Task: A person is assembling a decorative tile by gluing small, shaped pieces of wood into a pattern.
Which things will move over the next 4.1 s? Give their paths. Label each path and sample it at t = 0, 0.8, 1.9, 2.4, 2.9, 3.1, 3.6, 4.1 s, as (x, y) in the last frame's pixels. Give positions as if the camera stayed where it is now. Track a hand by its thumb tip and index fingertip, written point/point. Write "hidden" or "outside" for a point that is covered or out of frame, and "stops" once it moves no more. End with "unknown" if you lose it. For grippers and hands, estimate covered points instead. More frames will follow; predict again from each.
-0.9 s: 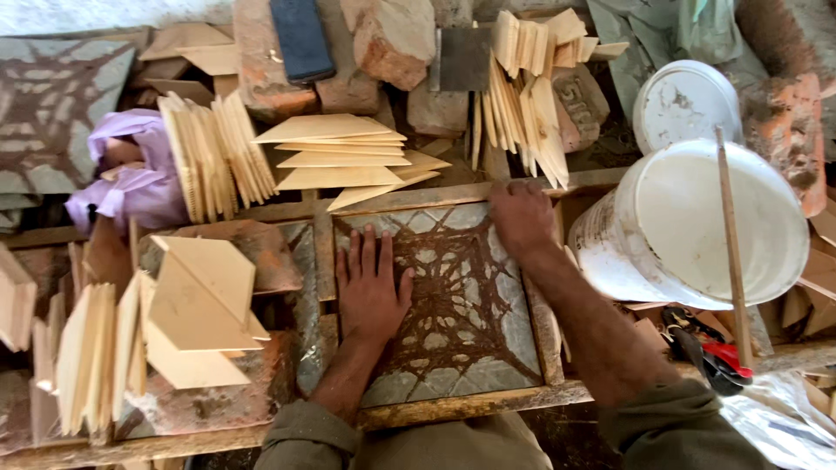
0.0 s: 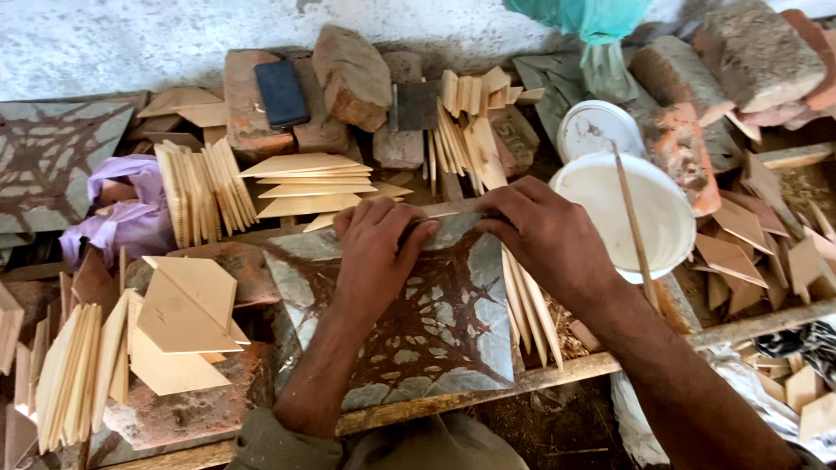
gray square tile with brown web pattern: (398, 311) (403, 341) (398, 350) (382, 360) (343, 439) outside outside outside
left hand: (433, 223)/(424, 219) (444, 247)/(430, 243) (308, 381)/(243, 342) (316, 444)/(302, 373) outside outside unknown
right hand: (481, 222)/(479, 205) (502, 254)/(504, 225) unknown

